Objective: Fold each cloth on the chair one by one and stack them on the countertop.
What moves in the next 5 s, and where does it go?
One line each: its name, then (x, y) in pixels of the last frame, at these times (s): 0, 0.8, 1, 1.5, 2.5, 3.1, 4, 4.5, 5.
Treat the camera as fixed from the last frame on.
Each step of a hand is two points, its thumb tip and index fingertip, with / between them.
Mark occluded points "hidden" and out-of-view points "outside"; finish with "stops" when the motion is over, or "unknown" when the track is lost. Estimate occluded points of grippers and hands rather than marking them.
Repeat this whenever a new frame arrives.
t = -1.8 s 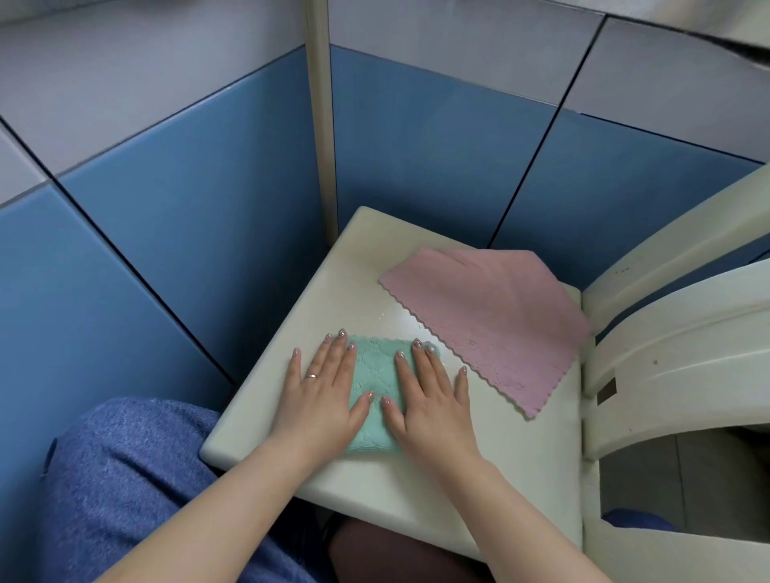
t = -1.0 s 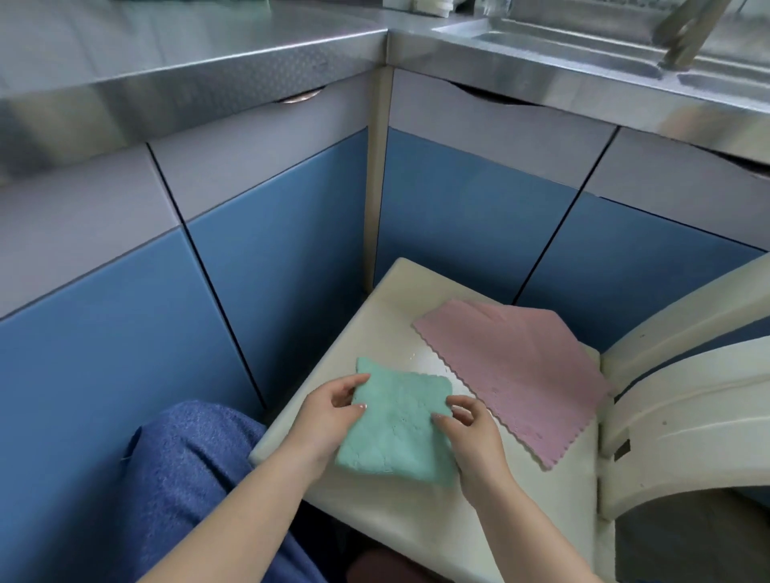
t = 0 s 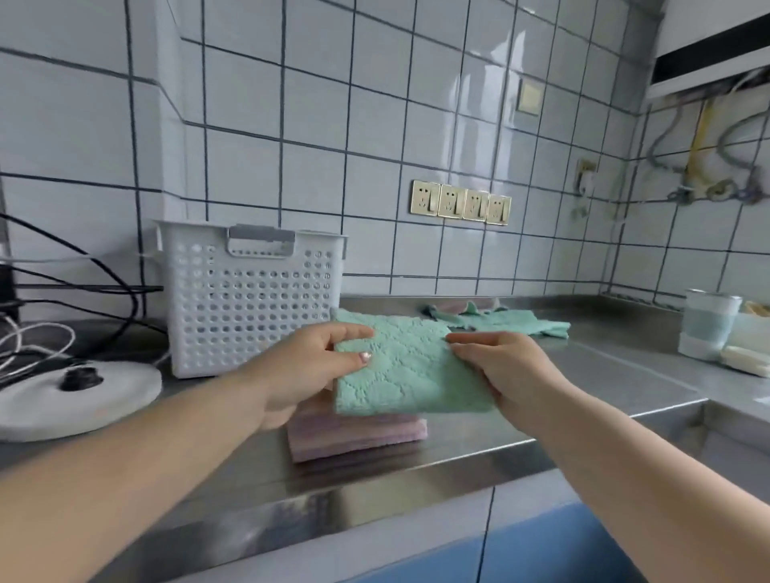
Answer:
green cloth: (407, 363) (349, 376) (351, 376) (349, 393) hidden hidden hidden hidden hidden
left hand: (373, 352)/(382, 323) (322, 374)/(324, 348) (332, 370)/(323, 345) (344, 372)/(337, 349) outside outside outside outside outside
right hand: (448, 349)/(439, 342) (395, 360)/(378, 358) (400, 362)/(381, 360) (349, 367)/(340, 353) outside outside outside outside outside

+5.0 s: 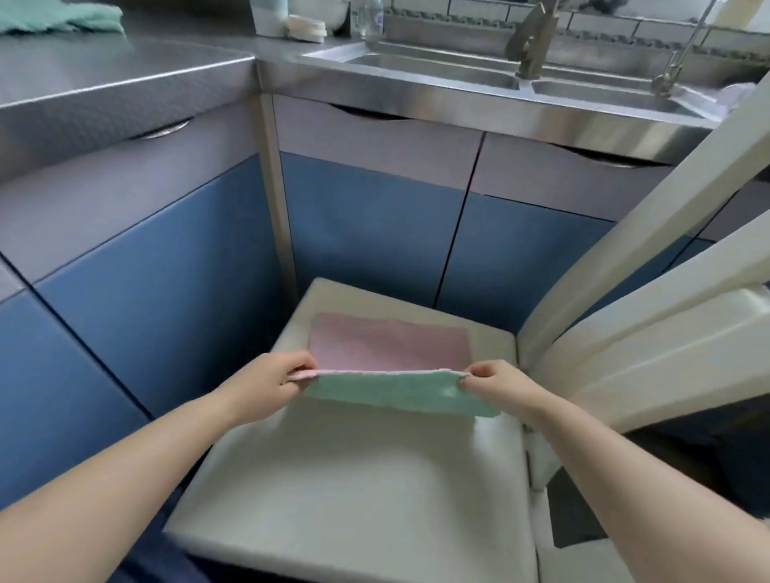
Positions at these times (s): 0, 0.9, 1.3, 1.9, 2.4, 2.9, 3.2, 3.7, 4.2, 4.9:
green and pink cloth: (391, 379) (381, 441) (380, 433) (385, 431) (383, 432) (380, 433) (384, 432) (386, 468) (367, 490) (378, 470)
left hand: (307, 378)/(313, 386) (310, 408)/(303, 419) (314, 394)/(290, 411) (305, 384)/(281, 401) (373, 434)/(369, 416) (342, 424)/(324, 384) (359, 450)/(349, 424) (337, 481)/(343, 463) (304, 528)/(335, 473) (334, 486)/(335, 491)
right hand: (461, 382)/(462, 396) (442, 393)/(448, 406) (439, 384)/(448, 393) (466, 369)/(482, 360) (382, 437)/(380, 413) (418, 431)/(435, 389) (418, 409)/(412, 384) (440, 460)/(409, 437) (425, 538)/(396, 490) (424, 518)/(411, 510)

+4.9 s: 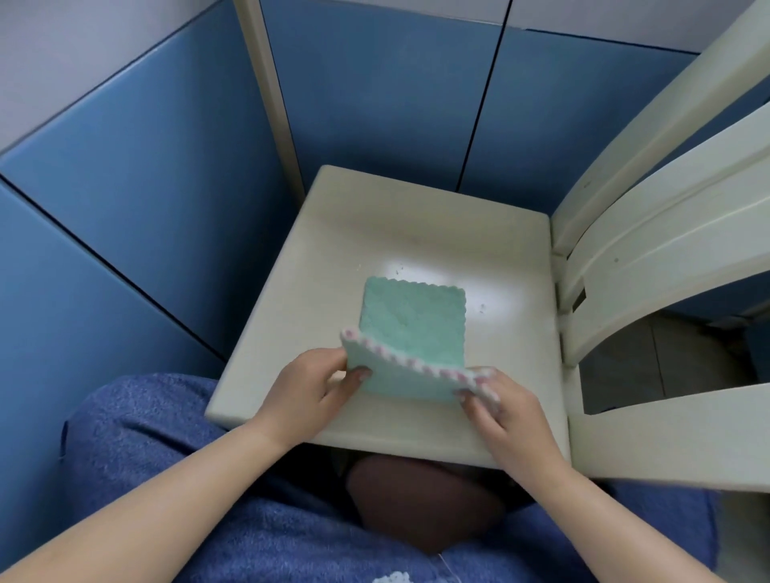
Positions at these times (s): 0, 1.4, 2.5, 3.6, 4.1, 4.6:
green and pink cloth: (411, 346) (414, 323) (412, 329) hidden hidden hidden
left hand: (367, 364)/(367, 370) (403, 288)/(407, 261) (371, 309)/(368, 288) unknown
right hand: (459, 390)/(445, 384) (423, 303)/(426, 273) (460, 310)/(460, 303) outside unknown

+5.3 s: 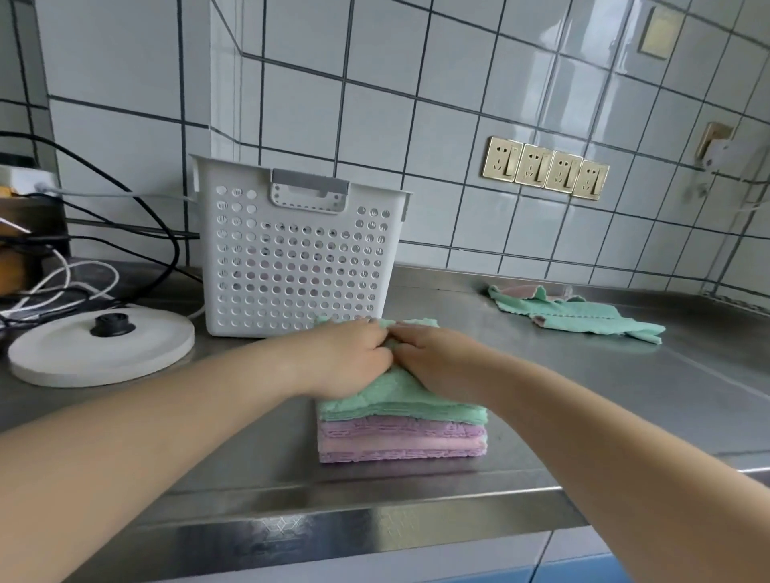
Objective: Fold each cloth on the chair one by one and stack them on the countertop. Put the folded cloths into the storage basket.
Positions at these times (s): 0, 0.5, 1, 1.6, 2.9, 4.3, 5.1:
green cloth: (403, 412) (403, 412) (403, 412) hidden (299, 79) hidden hidden
green and pink cloth: (395, 375) (386, 375) (390, 362) (388, 343) (303, 37) (295, 235) (303, 235)
stack of purple and pink cloths: (402, 439) (402, 439) (402, 439) (390, 404) (262, 23) (290, 246) (288, 252)
left hand: (389, 344)/(390, 339) (372, 358)/(362, 320) (354, 344)/(286, 346) (355, 323)/(359, 350) (266, 16)/(282, 55) (279, 211)/(261, 238) (295, 223)/(297, 212)
right hand: (390, 338)/(374, 329) (406, 355)/(407, 338) (442, 324)/(462, 365) (436, 322)/(429, 380) (347, 11)/(343, 69) (312, 226)/(311, 242) (307, 229)/(317, 222)

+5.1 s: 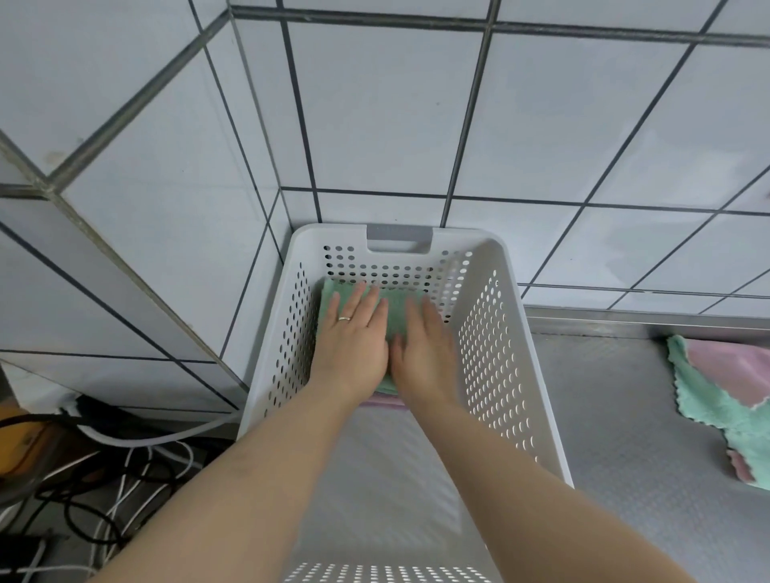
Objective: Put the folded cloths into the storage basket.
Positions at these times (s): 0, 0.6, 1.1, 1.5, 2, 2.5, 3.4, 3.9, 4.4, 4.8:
green and pink cloth: (391, 334) (376, 343) (372, 360) (372, 360) (372, 360) hidden hidden hidden hidden hidden
green and pink cloth: (719, 379) (719, 379) (719, 379) (719, 379) (719, 379) (719, 379) (767, 386) outside outside outside
left hand: (379, 324)/(382, 284) (366, 330)/(351, 293) (373, 316)/(383, 294) (662, 497)/(680, 468) outside outside outside/(768, 344) outside outside outside
right hand: (397, 330)/(411, 293) (385, 339)/(401, 308) (434, 332)/(431, 306) (757, 554)/(736, 504) outside outside outside outside outside outside

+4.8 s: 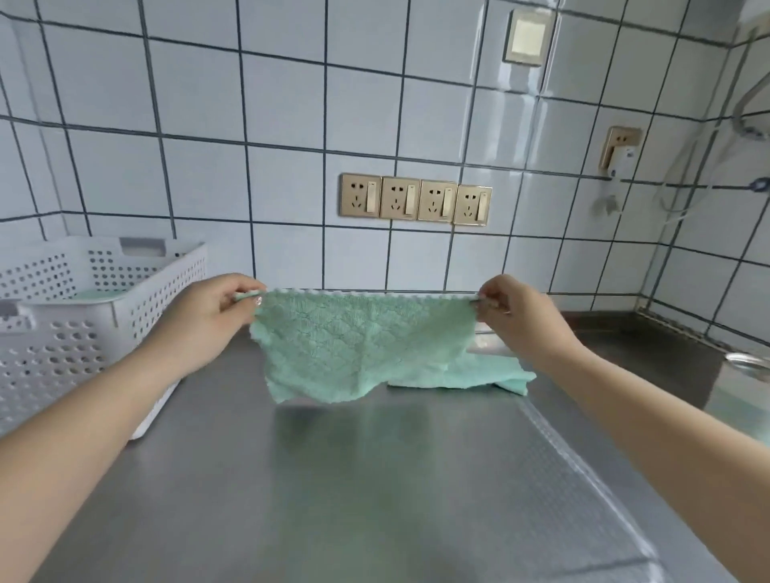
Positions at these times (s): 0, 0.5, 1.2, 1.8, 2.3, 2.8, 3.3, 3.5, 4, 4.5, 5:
green and pink cloth: (363, 340) (355, 523) (366, 510) (365, 512) (361, 509) (354, 514) (348, 511) (362, 519) (383, 573) outside (383, 456)
left hand: (265, 303)/(271, 297) (240, 480)/(244, 495) (259, 455)/(236, 478) (268, 465)/(255, 458) (344, 490)/(350, 474) (314, 512)/(290, 463) outside/(383, 554) outside/(368, 567) outside/(332, 532) outside/(369, 581) (336, 458)/(348, 455)
right hand: (477, 303)/(479, 302) (474, 482)/(481, 495) (454, 452)/(463, 465) (441, 450)/(454, 446) (367, 484)/(364, 465) (367, 508)/(394, 455) (385, 489)/(346, 475) (399, 486)/(359, 478) (442, 532)/(406, 529) outside (422, 442)/(430, 464)

